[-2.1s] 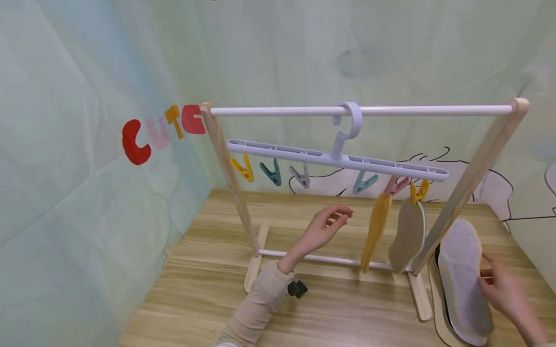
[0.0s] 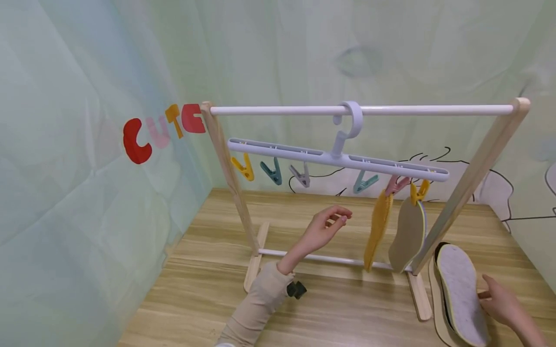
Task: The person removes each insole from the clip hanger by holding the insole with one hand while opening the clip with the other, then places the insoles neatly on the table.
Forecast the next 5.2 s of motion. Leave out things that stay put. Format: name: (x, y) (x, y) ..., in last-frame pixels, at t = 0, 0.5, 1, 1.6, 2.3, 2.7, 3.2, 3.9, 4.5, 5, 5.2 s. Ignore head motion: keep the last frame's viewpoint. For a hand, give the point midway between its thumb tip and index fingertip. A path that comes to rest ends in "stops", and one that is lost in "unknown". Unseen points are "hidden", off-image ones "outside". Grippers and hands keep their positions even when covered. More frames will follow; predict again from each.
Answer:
left hand: (338, 216) (338, 216) (339, 213) (346, 207) (352, 192) (356, 196) (366, 189) (379, 176) (392, 174) stops

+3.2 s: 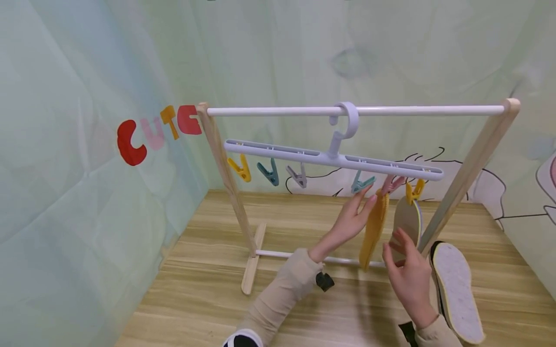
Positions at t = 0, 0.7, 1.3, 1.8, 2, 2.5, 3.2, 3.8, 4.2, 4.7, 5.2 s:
orange fleece insole: (374, 228) (377, 227) (374, 229) (372, 232) (373, 232) (372, 232) (371, 236) (374, 239) (378, 239) (387, 239) (393, 240)
left hand: (362, 189) (375, 176) (388, 174) stops
right hand: (378, 235) (366, 233) (360, 234) (360, 240) (361, 240) (362, 242) (361, 245) (365, 249) (369, 252) (376, 251) (382, 253)

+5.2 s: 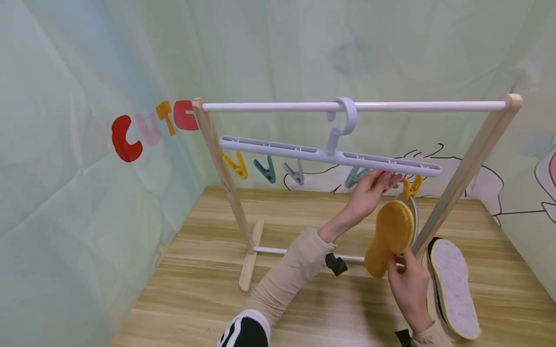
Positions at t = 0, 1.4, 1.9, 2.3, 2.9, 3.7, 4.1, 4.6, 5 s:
orange fleece insole: (390, 238) (416, 229) (439, 225) (476, 239) (483, 243) (482, 248) (474, 255) (462, 263) (457, 272)
left hand: (385, 172) (354, 203) (349, 211) (348, 215) stops
right hand: (380, 250) (406, 251) (433, 251) (457, 257) (472, 261) (479, 257) (470, 260) (460, 261) (455, 265)

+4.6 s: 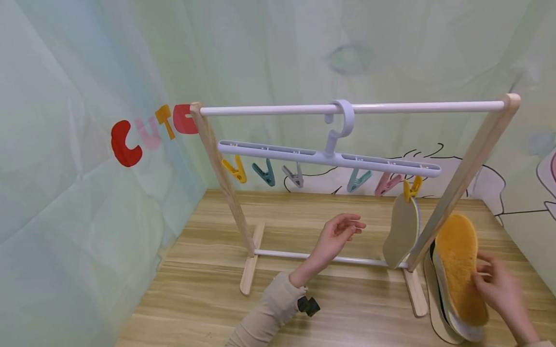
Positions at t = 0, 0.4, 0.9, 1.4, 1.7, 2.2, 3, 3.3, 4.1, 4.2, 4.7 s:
orange fleece insole: (460, 268) (457, 276) (457, 280) (458, 284) (459, 284) (459, 284) (463, 282) stops
right hand: (462, 262) (457, 266) (457, 269) (460, 274) (460, 276) (461, 278) (455, 263) (449, 254) (421, 235) (416, 235) (400, 233)

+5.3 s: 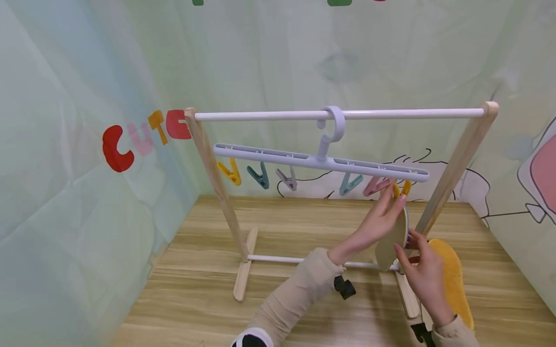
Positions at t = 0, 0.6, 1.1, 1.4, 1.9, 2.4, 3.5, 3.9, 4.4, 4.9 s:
beige insole: (394, 238) (390, 240) (388, 242) (389, 243) (390, 246) (391, 251) (413, 255) (425, 257) (434, 259) (445, 265)
yellow clip: (401, 191) (403, 192) (403, 194) (404, 195) (403, 198) (401, 198) (401, 199) (403, 200) (419, 192) (419, 192)
lavender clip hanger: (321, 162) (321, 162) (320, 164) (319, 163) (318, 162) (316, 164) (318, 162) (319, 161) (332, 164) (332, 164)
left hand: (388, 184) (390, 185) (391, 187) (394, 188) (395, 188) (393, 186) (393, 187) (393, 187) (392, 189) (389, 203)
right hand: (388, 237) (388, 240) (388, 243) (389, 245) (390, 247) (393, 252) (416, 259) (428, 260) (439, 261) (450, 262)

